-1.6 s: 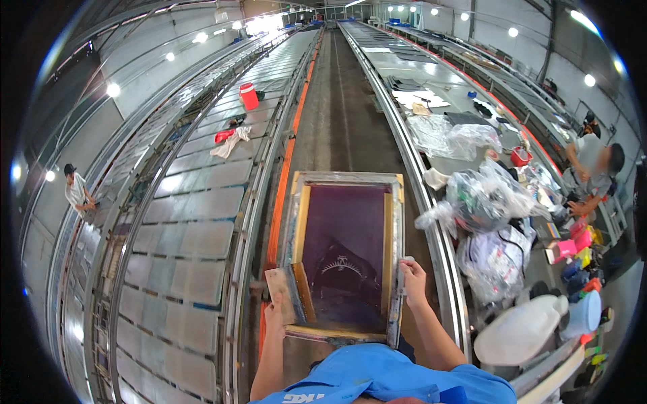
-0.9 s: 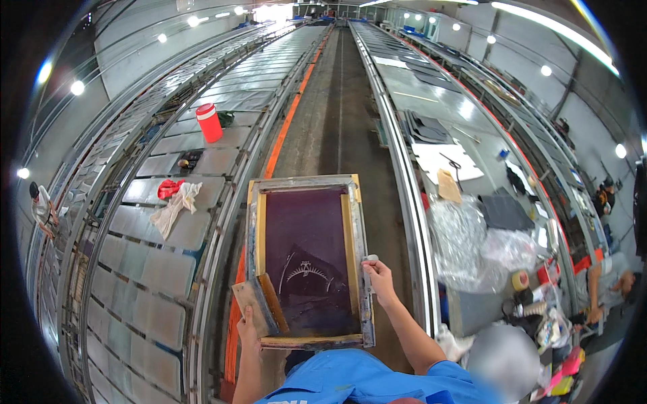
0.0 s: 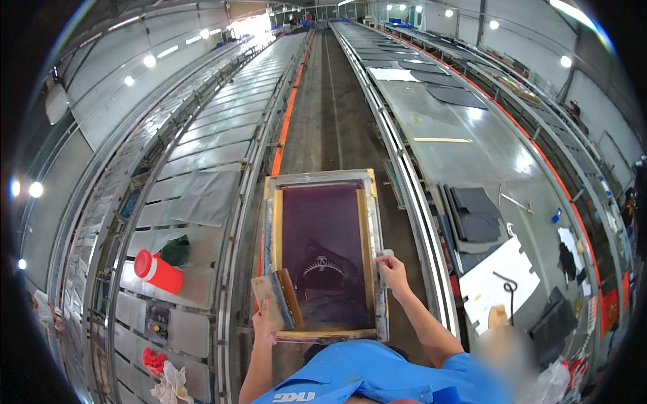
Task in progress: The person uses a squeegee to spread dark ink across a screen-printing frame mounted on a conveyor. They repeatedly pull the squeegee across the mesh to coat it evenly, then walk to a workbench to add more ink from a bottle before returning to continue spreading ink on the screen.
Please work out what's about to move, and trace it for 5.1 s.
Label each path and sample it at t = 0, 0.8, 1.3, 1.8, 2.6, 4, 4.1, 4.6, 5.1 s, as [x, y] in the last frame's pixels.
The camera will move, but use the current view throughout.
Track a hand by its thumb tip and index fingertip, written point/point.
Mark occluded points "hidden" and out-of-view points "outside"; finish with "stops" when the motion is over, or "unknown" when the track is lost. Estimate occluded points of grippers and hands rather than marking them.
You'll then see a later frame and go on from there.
screen-printing frame with purple mesh: [323, 256] [322, 137] [319, 103] [315, 82] [331, 67] [379, 66] stops
wooden squeegee with amber blade: [276, 301] [284, 164] [293, 124] [293, 97] [310, 78] [367, 65] [366, 65] [367, 57] [365, 62]
left hand: [265, 299]/[271, 304] [277, 160]/[279, 170] [288, 120]/[290, 130] [288, 93]/[290, 101] [307, 73]/[307, 80] [366, 61]/[365, 67] [365, 61]/[365, 68] [364, 57]/[366, 57] [362, 63]/[364, 62]
right hand: [381, 262]/[376, 258] [354, 141]/[352, 138] [347, 101]/[345, 101] [337, 79]/[336, 79] [346, 65]/[346, 66] [386, 71]/[388, 72] [385, 71]/[387, 73] stops

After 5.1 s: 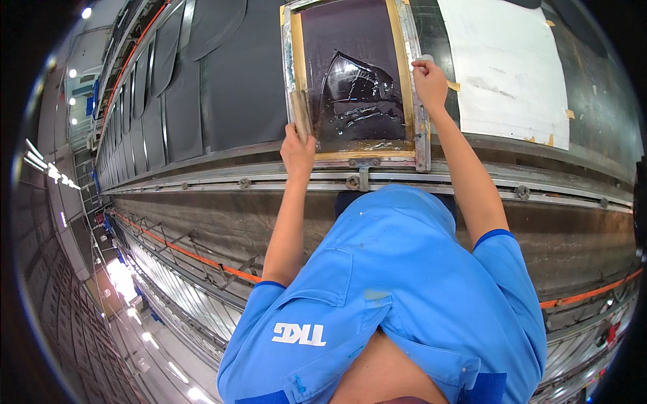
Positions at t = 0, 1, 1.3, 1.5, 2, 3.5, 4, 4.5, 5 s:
wooden squeegee with amber blade: [301, 117] [305, 127] [312, 142] [304, 149] [289, 141] [355, 111] [340, 118] [343, 113] [356, 148]
left hand: [310, 133]/[297, 124] [309, 142]/[298, 135] [319, 163]/[306, 158] [313, 167]/[299, 163] [291, 154]/[281, 147] [355, 121]/[344, 116] [339, 130]/[329, 123] [338, 129]/[329, 118] [336, 161]/[353, 145]
right hand: [416, 69]/[413, 65] [417, 67]/[415, 64] [417, 68]/[414, 65] [417, 68]/[414, 65] [418, 68]/[415, 64] [417, 69]/[414, 66] [417, 70]/[414, 65] [416, 68]/[414, 65] [417, 59]/[426, 51]

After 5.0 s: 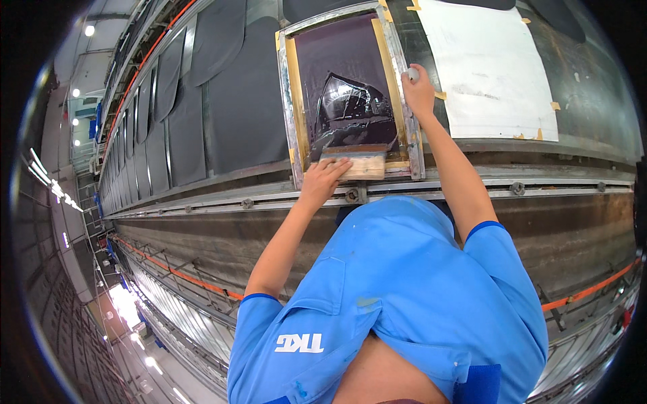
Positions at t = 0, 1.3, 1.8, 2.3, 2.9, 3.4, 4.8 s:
screen-printing frame with purple mesh: [347, 89] [345, 99] [345, 99] [345, 99] [345, 99] [343, 92] [286, 110]
wooden squeegee with amber blade: [354, 164] [346, 73] [348, 108] [358, 132] [351, 89] [345, 104] [279, 152]
left hand: [335, 178]/[350, 161] [326, 83]/[332, 70] [324, 117]/[332, 100] [332, 143]/[339, 126] [329, 98]/[333, 85] [323, 118]/[326, 103] [266, 169]/[268, 153]
right hand: [405, 75]/[413, 66] [367, 75]/[362, 61] [378, 110]/[369, 95] [387, 140]/[378, 123] [379, 92]/[371, 78] [409, 100]/[416, 88] [346, 80]/[348, 79]

